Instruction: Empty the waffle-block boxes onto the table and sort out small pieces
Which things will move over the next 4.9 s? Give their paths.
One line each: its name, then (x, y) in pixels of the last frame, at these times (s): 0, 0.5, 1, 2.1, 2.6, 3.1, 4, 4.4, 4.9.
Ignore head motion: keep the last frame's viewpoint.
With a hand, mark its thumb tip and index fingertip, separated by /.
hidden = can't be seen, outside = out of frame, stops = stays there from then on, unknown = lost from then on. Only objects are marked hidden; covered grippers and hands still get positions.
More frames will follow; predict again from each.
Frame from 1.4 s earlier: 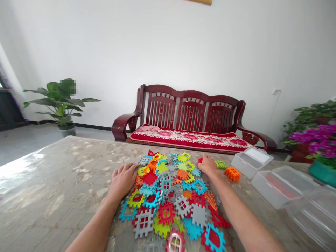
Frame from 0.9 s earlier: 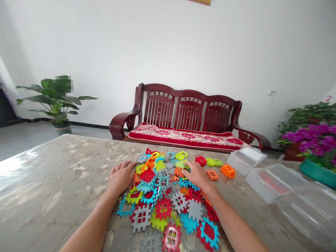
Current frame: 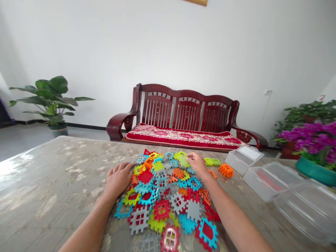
solid lime-green waffle tile: (185, 162) (186, 163) (198, 158) hidden hidden (218, 162) stops
lime-green open-frame waffle tile: (185, 164) (185, 164) (185, 164) (185, 164) (185, 164) (185, 162) (212, 157) (220, 179) (220, 185)
right hand: (187, 159)/(185, 157) (187, 168)/(186, 159) (199, 161)/(198, 151) (211, 165)/(203, 153) (210, 163)/(204, 152) (185, 166)/(185, 159) (214, 154)/(210, 154) (222, 176)/(217, 171) (224, 182)/(221, 177)

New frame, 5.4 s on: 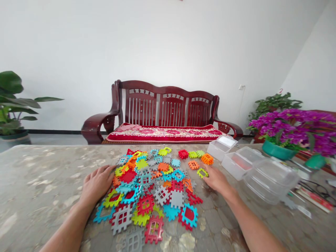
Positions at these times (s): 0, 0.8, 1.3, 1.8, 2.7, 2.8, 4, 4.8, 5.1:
lime-green open-frame waffle tile: (203, 173) (208, 171) (207, 170) (202, 163) (192, 152) stops
right hand: (206, 177)/(201, 165) (210, 162)/(207, 157) (208, 173)/(207, 169) unknown

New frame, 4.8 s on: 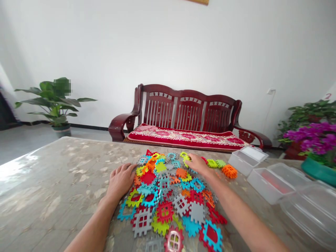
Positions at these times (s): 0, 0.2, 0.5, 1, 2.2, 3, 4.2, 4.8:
lime-green open-frame waffle tile: (185, 156) (184, 155) (184, 155) (184, 155) (184, 155) (184, 155) (183, 155) (213, 159)
solid lime-green waffle tile: (182, 160) (184, 161) (182, 159) hidden (214, 157) hidden (221, 164) (221, 164)

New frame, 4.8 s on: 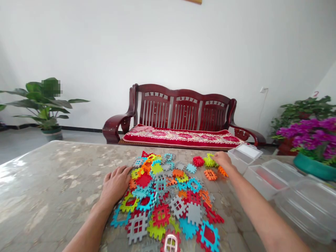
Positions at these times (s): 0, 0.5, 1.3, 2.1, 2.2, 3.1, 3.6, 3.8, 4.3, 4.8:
solid lime-green waffle tile: (157, 169) (157, 169) (157, 169) (157, 170) (157, 170) (182, 171) (184, 168) (184, 168) (184, 167) (200, 158)
right hand: (214, 158)/(213, 159) (211, 157)/(209, 155) (186, 176)/(182, 173) (164, 167)/(161, 160) (161, 169)/(160, 160) (189, 171)/(182, 167) (185, 173)/(184, 165) (186, 173)/(184, 165) (186, 173)/(183, 162) (198, 162)/(199, 154)

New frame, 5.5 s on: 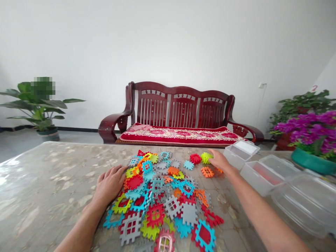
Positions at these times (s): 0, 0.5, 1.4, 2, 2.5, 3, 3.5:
lime-green open-frame waffle tile: (148, 155) (148, 155) (148, 155) (170, 158) (172, 163) (204, 154) (206, 156)
solid lime-green waffle tile: (154, 158) (154, 158) (164, 163) (170, 165) stops
right hand: (212, 160)/(207, 150) (209, 159)/(203, 148) (148, 158)/(149, 153) (173, 158)/(170, 155) (171, 168)/(171, 163) (202, 156)/(201, 148) (208, 160)/(203, 150)

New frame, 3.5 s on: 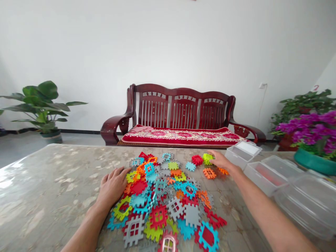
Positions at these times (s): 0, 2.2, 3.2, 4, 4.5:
solid lime-green waffle tile: (173, 165) (175, 165) (216, 160) stops
right hand: (210, 161)/(205, 151) (180, 171)/(171, 163) (222, 160)/(213, 153) (188, 178)/(185, 173) (183, 177)/(182, 178)

